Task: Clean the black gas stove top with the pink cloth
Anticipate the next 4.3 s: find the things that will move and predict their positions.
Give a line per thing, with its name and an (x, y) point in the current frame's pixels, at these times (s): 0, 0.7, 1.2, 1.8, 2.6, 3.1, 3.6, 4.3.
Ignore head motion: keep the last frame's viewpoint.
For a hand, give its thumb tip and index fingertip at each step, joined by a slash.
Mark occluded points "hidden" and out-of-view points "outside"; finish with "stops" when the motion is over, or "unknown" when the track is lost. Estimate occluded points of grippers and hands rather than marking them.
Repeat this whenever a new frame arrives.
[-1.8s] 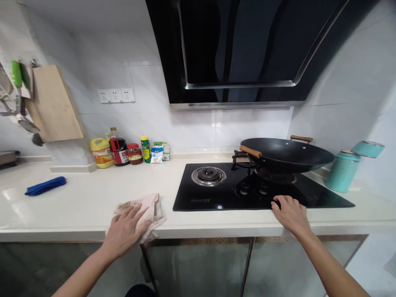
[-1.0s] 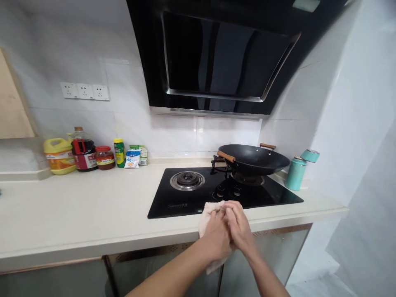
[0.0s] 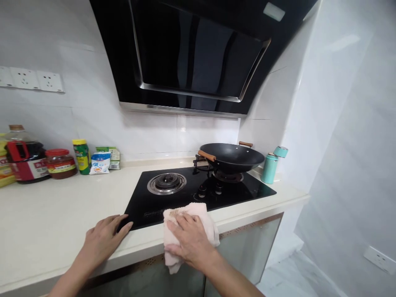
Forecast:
pink cloth: (189, 231) (263, 205) (228, 215) (147, 234) (146, 233) (97, 263) (133, 253) (172, 242)
left hand: (129, 223)/(128, 217) (130, 223)/(129, 218) (131, 223)/(131, 218) (121, 220)/(127, 215) (186, 245)/(178, 217) (121, 257)/(120, 234) unknown
right hand: (164, 250)/(167, 221) (256, 192)/(254, 188) (211, 212)/(213, 200) (112, 249)/(116, 226) (194, 214)/(194, 211) (196, 217)/(195, 211) stops

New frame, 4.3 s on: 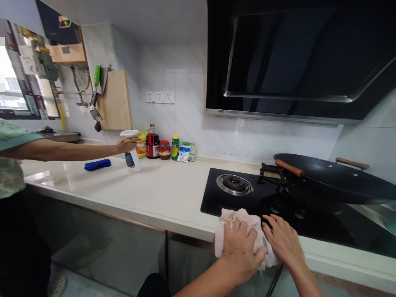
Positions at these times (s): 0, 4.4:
pink cloth: (243, 237) (146, 200)
left hand: (260, 252)/(254, 234) (161, 193)/(159, 188)

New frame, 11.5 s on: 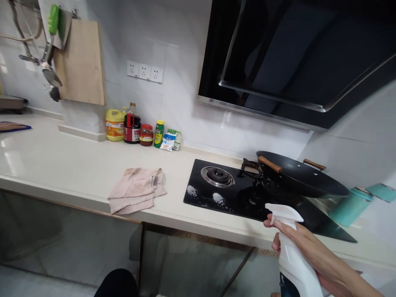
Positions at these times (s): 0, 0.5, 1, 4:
white spray bottle: (295, 260) (286, 262) (216, 225) (152, 131)
right hand: (274, 219)/(266, 224) (268, 220)/(261, 228) (200, 179)/(202, 187) unknown

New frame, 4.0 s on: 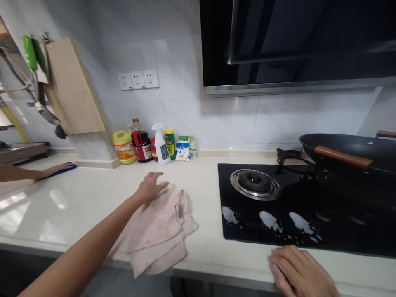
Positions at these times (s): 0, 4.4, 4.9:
pink cloth: (158, 231) (163, 250) (189, 212)
left hand: (167, 184)/(163, 176) (178, 243)/(181, 221) (200, 198)/(200, 192)

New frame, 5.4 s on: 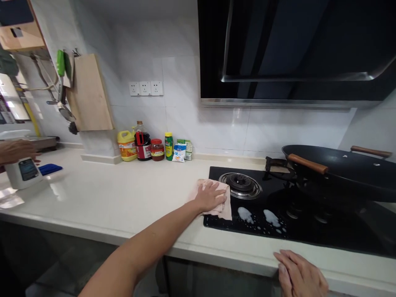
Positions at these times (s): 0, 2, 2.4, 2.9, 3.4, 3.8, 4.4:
pink cloth: (212, 199) (208, 193) (196, 228) (199, 203) (200, 180) (153, 194) (180, 230)
left hand: (224, 192)/(224, 189) (220, 188)/(216, 182) (211, 229)/(212, 212) (210, 195)/(210, 187) (207, 174)/(204, 169) (166, 186)/(161, 180) (195, 230)/(196, 217)

